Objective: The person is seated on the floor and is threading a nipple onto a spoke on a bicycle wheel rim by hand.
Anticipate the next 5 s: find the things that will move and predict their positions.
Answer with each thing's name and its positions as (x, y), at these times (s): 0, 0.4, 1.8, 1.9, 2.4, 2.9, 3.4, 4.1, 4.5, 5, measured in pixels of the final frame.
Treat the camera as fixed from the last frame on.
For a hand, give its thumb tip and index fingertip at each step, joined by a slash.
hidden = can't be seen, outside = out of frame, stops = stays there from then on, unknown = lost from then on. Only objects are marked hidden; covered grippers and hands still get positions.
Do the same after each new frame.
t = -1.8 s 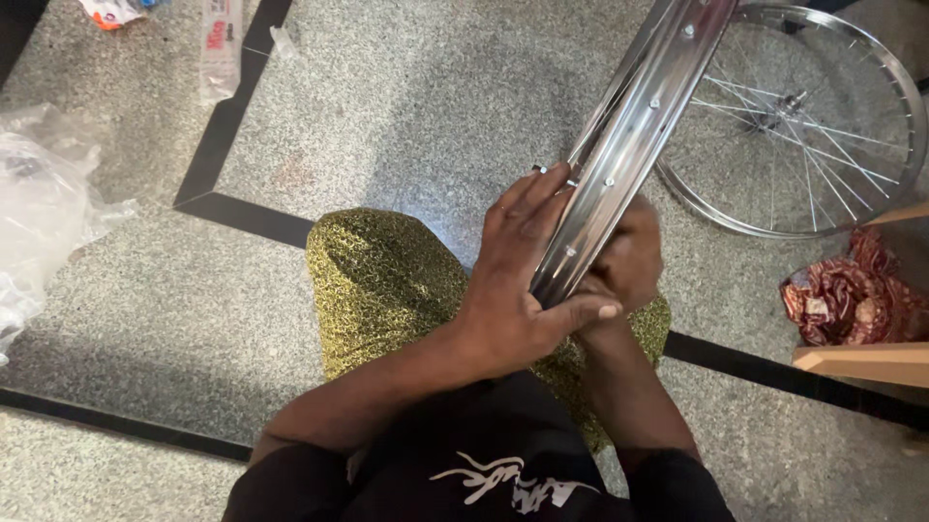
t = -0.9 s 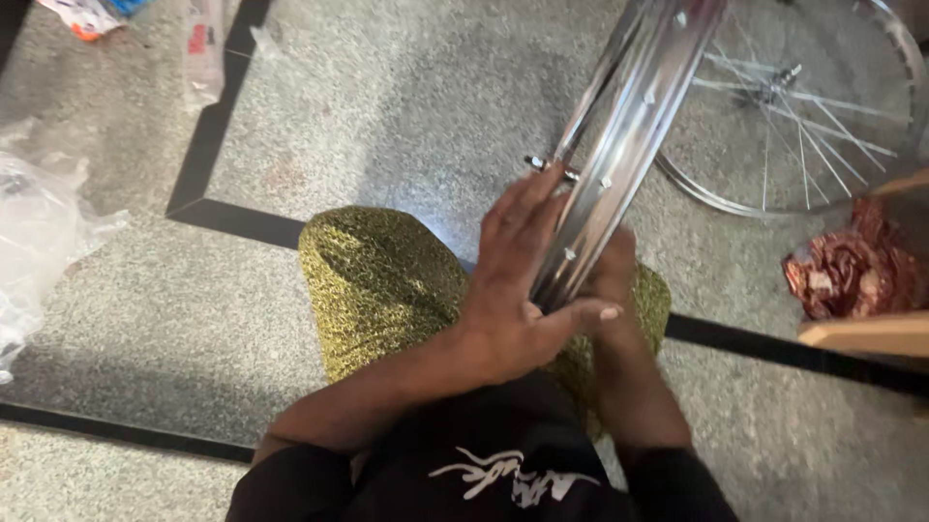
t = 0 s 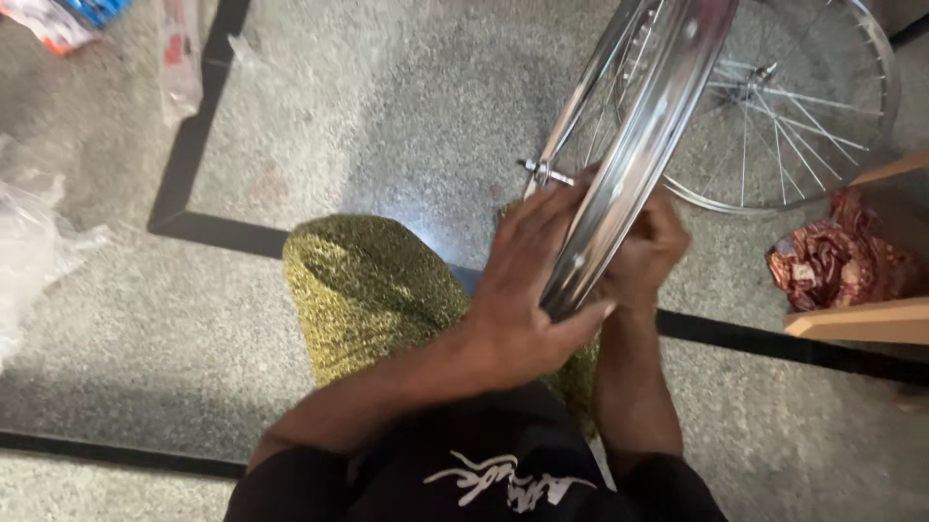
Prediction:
chrome spoked bicycle wheel: (624, 171) (576, 156) (592, 158) (594, 156) (599, 156) (577, 160) (594, 153) (585, 158) (575, 154) (572, 160)
left hand: (603, 315)/(580, 196) (567, 301)/(517, 188) (588, 308)/(539, 187) (587, 305)/(535, 187) (587, 307)/(536, 186) (579, 296)/(527, 179) (593, 302)/(548, 185) (585, 303)/(535, 170) (580, 296)/(530, 178) (581, 303)/(537, 182)
right hand: (594, 202)/(609, 189) (564, 220)/(542, 206) (558, 254)/(545, 216) (551, 237)/(545, 203) (555, 212)/(555, 174) (540, 271)/(545, 241) (535, 259)/(517, 229) (555, 257)/(548, 245) (510, 240)/(520, 186) (536, 254)/(545, 236)

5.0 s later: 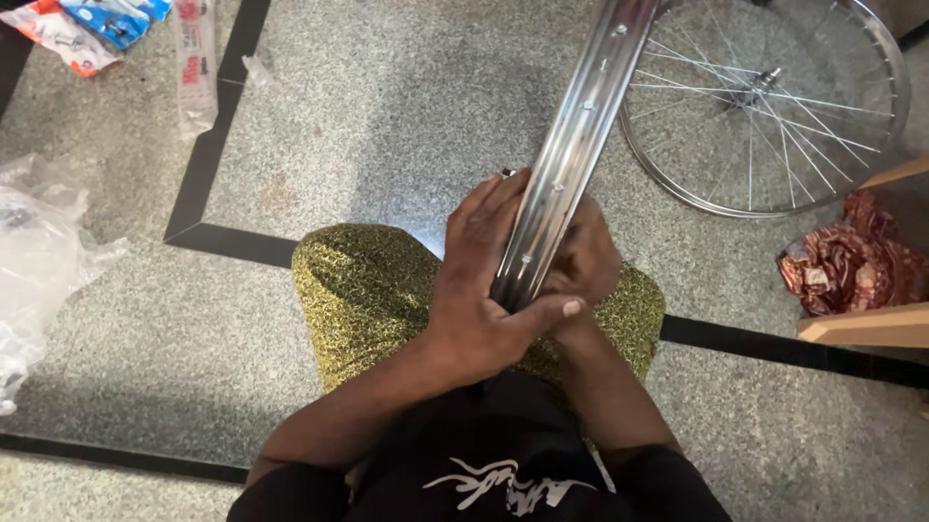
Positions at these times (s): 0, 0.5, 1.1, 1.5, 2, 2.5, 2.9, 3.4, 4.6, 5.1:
chrome spoked bicycle wheel: (562, 171) (557, 173) (543, 170) (536, 169) (560, 181) (567, 182) (539, 179) (535, 159) (534, 161) (523, 155)
small round metal spoke wrench: hidden (572, 228) (551, 251) (551, 233) hidden hidden hidden (571, 236) hidden (533, 224)
left hand: (574, 309)/(528, 193) (541, 328)/(513, 247) (556, 305)/(504, 182) (552, 299)/(513, 192) (575, 298)/(547, 194) (569, 309)/(547, 204) (548, 310)/(529, 240) (545, 267)/(514, 174) (548, 292)/(488, 170) (545, 277)/(496, 162)
right hand: (531, 262)/(540, 245) (557, 237)/(562, 230) (544, 265)/(517, 246) (557, 236)/(558, 222) (500, 356)/(497, 337) (502, 340)/(495, 336) (504, 348)/(497, 342) (589, 235)/(578, 216) (535, 204)/(525, 195) (535, 222)/(509, 207)

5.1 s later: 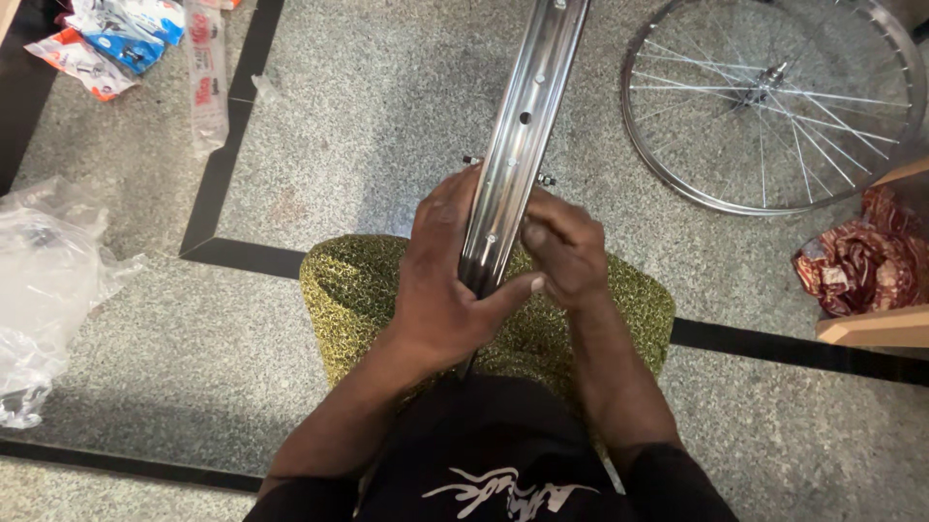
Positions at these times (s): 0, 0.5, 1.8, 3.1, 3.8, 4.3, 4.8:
chrome spoked bicycle wheel: (511, 162) (546, 170) (504, 154) (574, 160) (603, 152) (592, 157) (586, 160)
small round metal spoke wrench: (528, 229) hidden hidden hidden hidden (590, 245) hidden
left hand: (538, 283)/(483, 171) (564, 307)/(507, 184) (543, 281)/(467, 151) (615, 281)/(562, 150) (629, 289)/(577, 155) (612, 298)/(555, 157) (605, 299)/(551, 165)
right hand: (530, 227)/(503, 212) (544, 289)/(536, 248) (514, 234)/(521, 227) (597, 225)/(592, 210) (572, 239)/(586, 235) (561, 230)/(582, 220) (574, 267)/(554, 221)

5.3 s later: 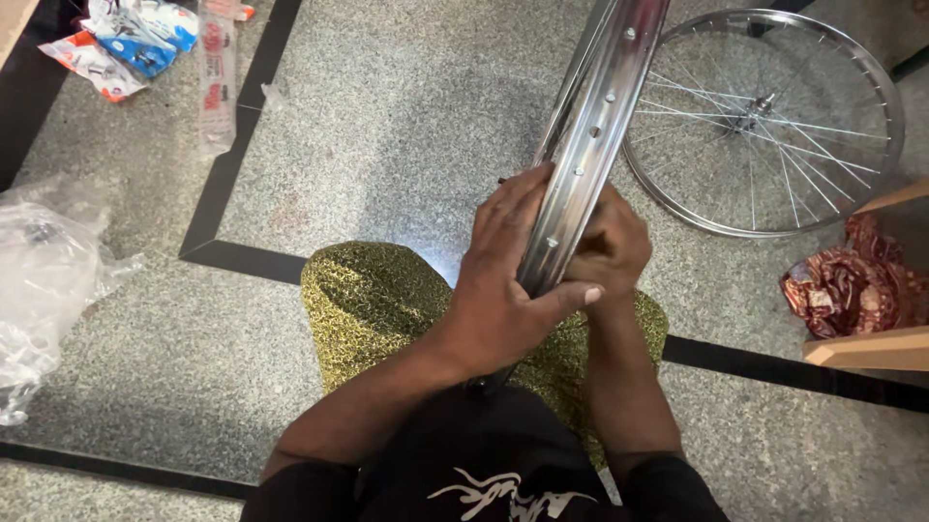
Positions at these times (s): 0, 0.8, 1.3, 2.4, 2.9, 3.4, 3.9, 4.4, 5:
chrome spoked bicycle wheel: (576, 177) (534, 173) (540, 177) (574, 173) (563, 178) (568, 179) (567, 177) (586, 192) (573, 196)
left hand: (596, 296)/(551, 175) (547, 284)/(492, 172) (549, 294)/(505, 176) (564, 293)/(526, 186) (574, 303)/(523, 182) (576, 303)/(538, 182) (562, 296)/(534, 190) (601, 328)/(568, 238) (505, 242)/(522, 163)
right hand: (546, 233)/(571, 237) (537, 250)/(525, 236) (539, 283)/(532, 257) (516, 236)/(532, 205) (539, 242)/(549, 238) (539, 248)/(557, 223) (542, 252)/(555, 246) (646, 236)/(636, 219) (550, 222)/(566, 198)

